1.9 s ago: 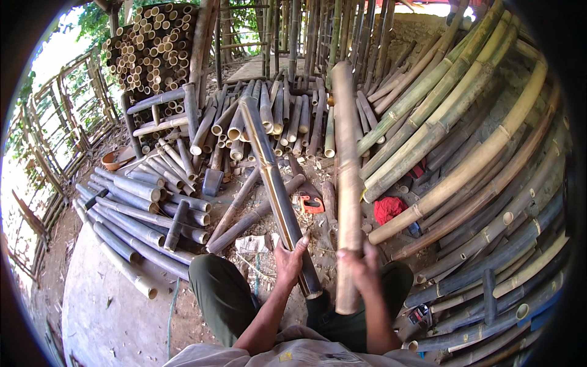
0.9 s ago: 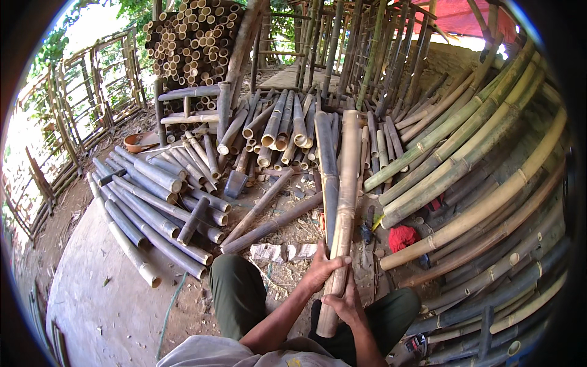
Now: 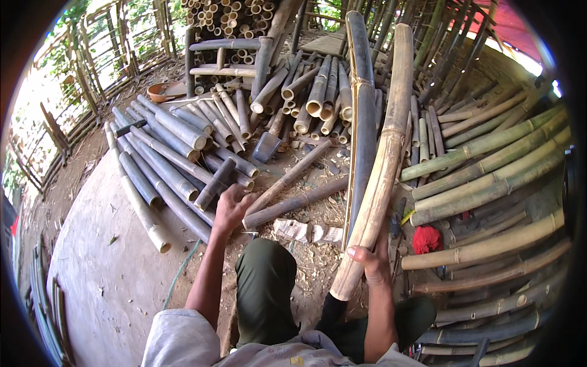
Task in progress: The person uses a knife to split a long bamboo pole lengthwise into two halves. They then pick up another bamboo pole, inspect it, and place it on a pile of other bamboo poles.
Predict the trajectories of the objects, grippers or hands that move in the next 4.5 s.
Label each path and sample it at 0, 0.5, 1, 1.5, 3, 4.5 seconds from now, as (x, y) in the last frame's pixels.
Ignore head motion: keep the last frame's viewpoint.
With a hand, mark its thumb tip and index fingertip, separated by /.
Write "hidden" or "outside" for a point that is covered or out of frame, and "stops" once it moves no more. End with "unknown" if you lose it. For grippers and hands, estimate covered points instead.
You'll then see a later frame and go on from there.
dark split bamboo piece: (363, 128) (281, 86) (278, 78) (284, 78) (289, 79) (289, 79)
pale split bamboo piece: (382, 170) (292, 114) (279, 94) (271, 93) (271, 84) (271, 84)
dark brown bamboo pole: (298, 202) (298, 202) (298, 202) (298, 202) (298, 202) (285, 198)
left hand: (255, 198)/(249, 187) (257, 197)/(254, 180) (256, 199)/(255, 185) (253, 201)/(253, 186) (252, 194)/(248, 178) (274, 247)/(263, 242)
right hand: (356, 251)/(367, 207) (278, 145)/(286, 131) (267, 105)/(277, 99) (265, 106)/(279, 96) (326, 230)/(328, 221) (333, 249)/(334, 236)

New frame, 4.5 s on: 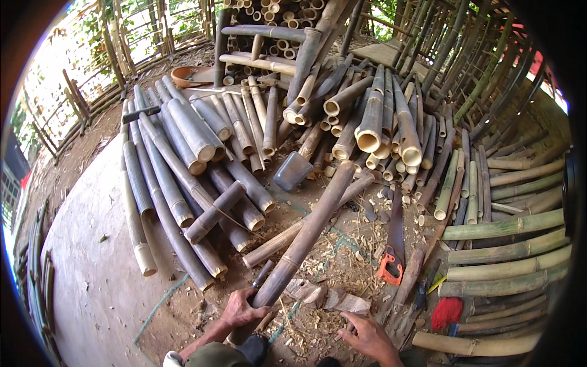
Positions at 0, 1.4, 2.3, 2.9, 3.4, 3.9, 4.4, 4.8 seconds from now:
dark brown bamboo pole: (295, 254) (373, 260) (427, 225) (427, 191) (428, 123) (431, 117) (431, 117) hidden
tan bamboo pole: (298, 228) (298, 228) (298, 228) (298, 228) (298, 228) (298, 228) (386, 209) (435, 137)
left hand: (269, 310)/(258, 296) (277, 255)/(275, 230) (292, 245)/(286, 227) (291, 248)/(289, 220) (288, 248)/(287, 220) (290, 248)/(284, 235) (333, 253)/(322, 226) (308, 278)/(311, 235)
right hand: (339, 333)/(345, 313) (352, 314)/(359, 306) (403, 288)/(415, 275) (420, 221)/(424, 215) (406, 147)/(405, 142) (305, 267)/(308, 262) (336, 268)/(353, 262) (417, 168)/(432, 160)

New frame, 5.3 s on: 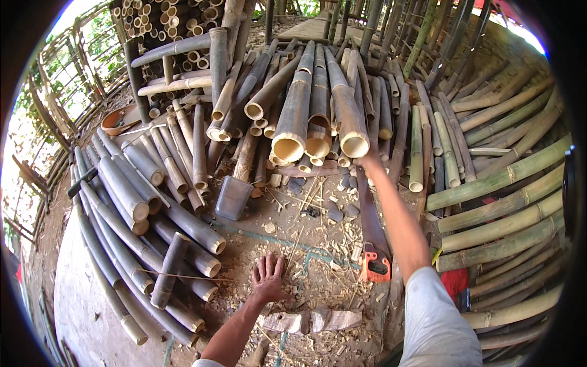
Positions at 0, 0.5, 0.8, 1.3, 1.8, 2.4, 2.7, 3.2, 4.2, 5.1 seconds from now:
hand saw with orange handle: (374, 250) (374, 250) (374, 250) (373, 249) (410, 263) (430, 297) stops
dark-handled carving blade: (235, 334) (235, 334) (235, 334) (234, 316) (224, 310) (325, 325) (388, 324) (398, 331) stops
left hand: (292, 301)/(279, 256) (288, 288)/(276, 253) (262, 311)/(250, 287) (236, 333)/(229, 325) (221, 327)/(220, 327) (319, 345)/(319, 330) (331, 360)/(338, 332) (279, 324)/(261, 295) (320, 178)/(312, 185) (344, 153)/(314, 152)
right hand: (350, 147)/(349, 140) (347, 325)/(345, 311) (369, 328)/(369, 313) (360, 274)/(368, 258) (406, 275)/(406, 270) (382, 316)/(389, 301) (385, 313)/(395, 301) (390, 315)/(402, 301) (335, 318)/(345, 295) (337, 318)/(346, 295)

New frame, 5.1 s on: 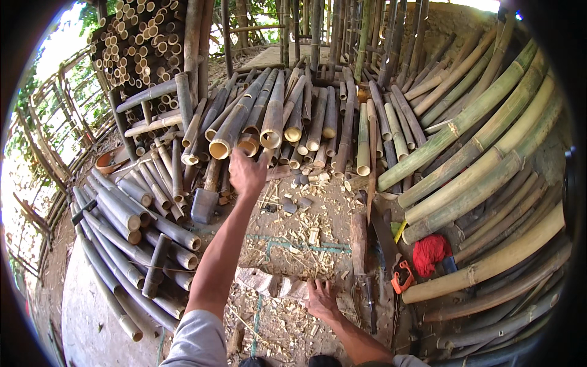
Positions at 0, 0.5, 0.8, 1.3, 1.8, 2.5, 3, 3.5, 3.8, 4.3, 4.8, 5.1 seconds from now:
long gray bamboo pole with holes: (259, 110) (259, 110) (260, 113) (254, 112) (236, 147) (208, 267) (205, 247) (162, 71) (41, 244) (203, 306) (219, 319) (230, 316)
notched wooden block: (278, 286) (278, 286) (278, 286) (278, 286) (278, 286) (278, 286) (278, 286) (278, 286) (278, 286) (282, 286) (279, 272) (283, 270)
left hand: (266, 149)/(245, 155) (233, 140)/(219, 151) (248, 145)/(243, 149) (247, 143)/(249, 143) (219, 222)/(221, 233) outside (220, 357)/(211, 349) (62, 272)/(66, 252) unknown
right hand: (307, 302)/(311, 279) (309, 302)/(311, 278) (311, 303)/(313, 280) (310, 302)/(312, 280) (308, 301)/(310, 279) (212, 258)/(209, 266) (177, 253)/(190, 217) (154, 190)/(181, 71) (203, 290)/(159, 228) (306, 294)/(310, 268) (299, 302)/(314, 283) (300, 300)/(314, 282)

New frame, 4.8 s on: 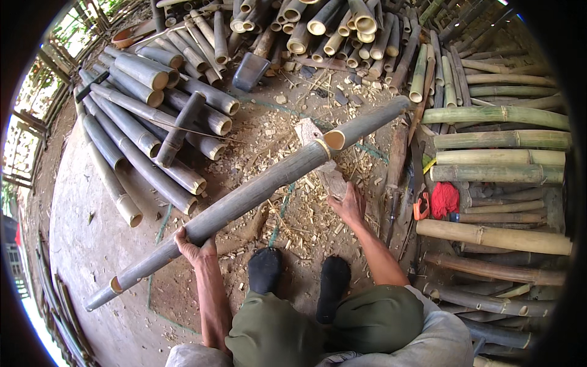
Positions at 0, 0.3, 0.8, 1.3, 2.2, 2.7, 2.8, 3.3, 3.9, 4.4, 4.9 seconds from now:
long gray bamboo pole with holes: (252, 195) (262, 194) (265, 188) (268, 183) (219, 207) (219, 207) (219, 207) (220, 204) (228, 212) (229, 203) (227, 198)
wooden club mallet: (398, 156) (398, 156) (398, 156) (399, 157) (375, 225) stops
bamboo frame with two crosspieces: (135, 110) (135, 110) (135, 110) (135, 110) (135, 110) (135, 110) (135, 110) (135, 110) (128, 104) (144, 69) (159, 175)
small wooden stool: hidden hidden hidden hidden (278, 328) (258, 333) (253, 328) (244, 327) stops
left hand: (180, 226)/(183, 220) (206, 220)/(212, 217) (223, 206)/(223, 206) (218, 204)/(219, 203) (212, 321)/(206, 316) (201, 335)/(195, 328) (194, 329)/(188, 320) (197, 231)/(186, 205) (205, 234)/(196, 217) (202, 225)/(192, 205) (41, 153)/(47, 143)
right hand: (330, 196)/(350, 181) (332, 195)/(349, 181) (332, 192)/(350, 178) (386, 173)/(405, 169) (372, 256)/(381, 250) (381, 292)/(390, 287) (380, 294)/(390, 289) (302, 193)/(310, 179) (171, 126)/(179, 110) (305, 120)/(312, 94) (439, 231)/(464, 210)

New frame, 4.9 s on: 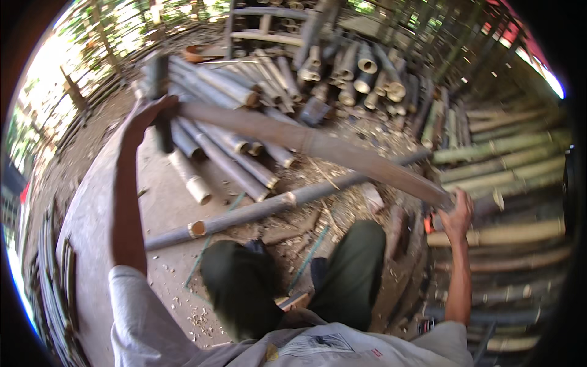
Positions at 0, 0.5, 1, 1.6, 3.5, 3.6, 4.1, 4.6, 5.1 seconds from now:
wooden club mallet: (396, 231) (396, 231) hidden hidden hidden hidden (152, 184) (157, 223) (394, 202)
bamboo frame with two crosspieces: (307, 140) (292, 87) (281, 174) (296, 194) (261, 208) (264, 208) (264, 208) (236, 225) (290, 198)
left hand: (171, 96)/(167, 95) (133, 145)/(134, 136) (183, 203)/(174, 192) (200, 219)/(190, 210) (198, 237)/(184, 227) (199, 236)/(185, 226) (196, 229)/(190, 213) (206, 226)/(194, 210) (193, 225)/(169, 205)
right hand: (442, 208)/(454, 188) (512, 100)/(528, 99) (431, 134)/(435, 132) (420, 154)/(421, 156) (447, 232)/(449, 234) (449, 226)/(450, 228) (210, 198)/(196, 158) (193, 227)/(182, 203) (398, 248)/(416, 222)

